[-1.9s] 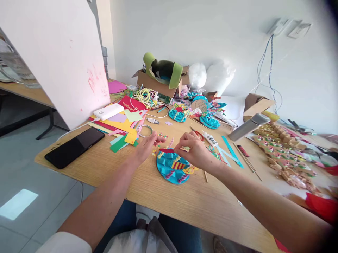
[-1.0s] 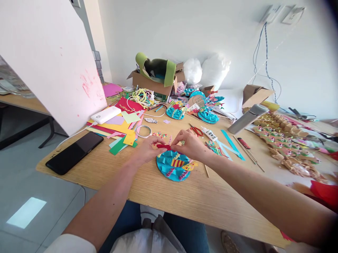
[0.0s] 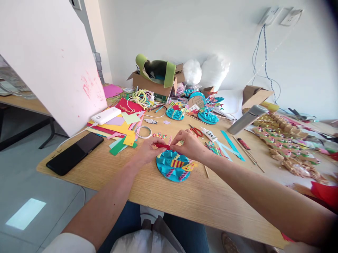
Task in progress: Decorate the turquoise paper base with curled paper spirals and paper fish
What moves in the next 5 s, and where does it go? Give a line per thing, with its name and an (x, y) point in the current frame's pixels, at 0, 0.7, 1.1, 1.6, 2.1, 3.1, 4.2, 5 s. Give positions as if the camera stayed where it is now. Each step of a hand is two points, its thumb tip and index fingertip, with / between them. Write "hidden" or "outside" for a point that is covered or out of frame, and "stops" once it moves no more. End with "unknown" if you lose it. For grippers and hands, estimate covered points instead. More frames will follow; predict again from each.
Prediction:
left hand: (167, 149)/(166, 146) (165, 149)/(166, 147) (166, 150)/(166, 145) (165, 149)/(165, 139) stops
right hand: (170, 147)/(171, 148) (166, 147)/(165, 145) (165, 146)/(166, 145) (167, 146)/(165, 147) (166, 145)/(166, 147) (166, 145)/(167, 146) (164, 144)/(166, 146) (194, 130)/(192, 130)

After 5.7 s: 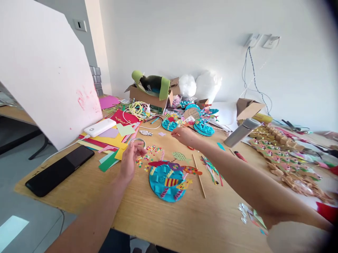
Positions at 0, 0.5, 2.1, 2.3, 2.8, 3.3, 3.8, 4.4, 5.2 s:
lilac paper fish with green stripes: (162, 134) (162, 134) (162, 134) (162, 134) (162, 134) (162, 134) (163, 134) (161, 134) (149, 135)
left hand: (133, 141)/(143, 143) (138, 143)/(145, 144) (143, 145)/(146, 146) (143, 145)/(146, 146) (144, 146)/(147, 146) (144, 145)/(147, 146) (144, 145)/(146, 146) (144, 146)/(146, 146) (139, 143)/(137, 140)
right hand: (174, 135)/(171, 136) (164, 135)/(164, 133) (161, 134)/(162, 132) unknown

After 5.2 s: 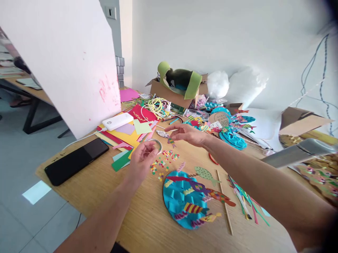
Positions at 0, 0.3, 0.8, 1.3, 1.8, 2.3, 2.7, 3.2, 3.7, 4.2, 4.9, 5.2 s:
lilac paper fish with green stripes: (171, 141) (164, 154) (162, 150) (166, 155) (182, 161) (199, 167) (182, 166) (182, 165) stops
left hand: (158, 150)/(156, 144) (160, 153)/(160, 145) (157, 151)/(155, 150) (161, 155)/(159, 150) (170, 149)/(173, 152) (175, 141)/(181, 150) (178, 146)/(184, 156) (180, 148)/(187, 163) (179, 152)/(186, 163) (178, 163)/(185, 163) (183, 167)/(185, 162) (183, 167)/(186, 154)
right hand: (172, 139)/(165, 132) (166, 153)/(154, 142) (164, 137)/(166, 138) (166, 153)/(171, 155) (209, 165)/(203, 167) (211, 173)/(204, 175) (184, 168)/(190, 170) (183, 167)/(189, 169) (184, 165)/(190, 168) stops

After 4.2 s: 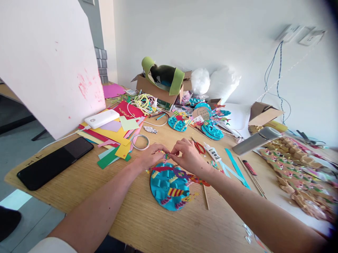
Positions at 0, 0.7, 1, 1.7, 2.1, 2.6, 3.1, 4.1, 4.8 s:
left hand: (163, 155)/(169, 155) (168, 158)/(170, 153) (168, 158)/(170, 146) (168, 158)/(169, 144) (167, 157)/(169, 143) (169, 159)/(169, 143) (169, 159)/(169, 143) (169, 162)/(169, 150) (168, 162)/(170, 145)
right hand: (169, 155)/(173, 157) (169, 154)/(173, 158) (169, 155)/(173, 157) (169, 154)/(170, 156) (169, 155)/(169, 157) (168, 155)/(169, 156) (205, 147)/(201, 147) (168, 157)/(167, 155) (171, 156)/(171, 157)

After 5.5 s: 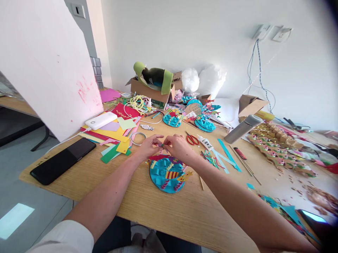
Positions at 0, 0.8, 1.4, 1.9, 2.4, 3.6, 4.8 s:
lilac paper fish with green stripes: (161, 145) hidden hidden (162, 147) (161, 145) (160, 145) (178, 151)
left hand: (164, 148)/(164, 137) (164, 151)/(165, 137) (164, 151)/(164, 136) (165, 152)/(164, 135) (165, 150)/(163, 135) (166, 153)/(164, 134) (171, 186)/(165, 185)
right hand: (165, 146)/(164, 147) (164, 146)/(165, 148) (164, 145)/(164, 146) (195, 141)/(193, 139) (214, 158)/(211, 159) (213, 165)/(209, 166) (177, 186)/(181, 193)

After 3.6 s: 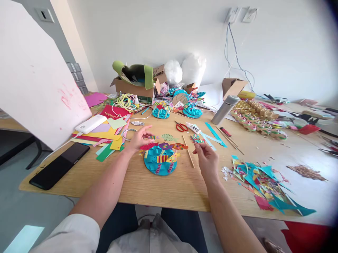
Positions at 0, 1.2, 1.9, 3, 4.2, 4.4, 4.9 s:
lilac paper fish with green stripes: (149, 136) (159, 135) stops
red and yellow striped paper fish: (162, 159) (162, 159) (155, 160) (153, 158) (154, 160) (154, 158) (152, 156)
yellow spotted paper fish: (173, 158) (173, 160) (177, 162) stops
left hand: (155, 142)/(152, 126) (163, 169)/(159, 169) (159, 165)/(157, 171) (158, 163)/(157, 167) stops
right hand: (195, 144)/(194, 146) (168, 167)/(173, 173) (171, 168)/(171, 174) (170, 169)/(169, 170) stops

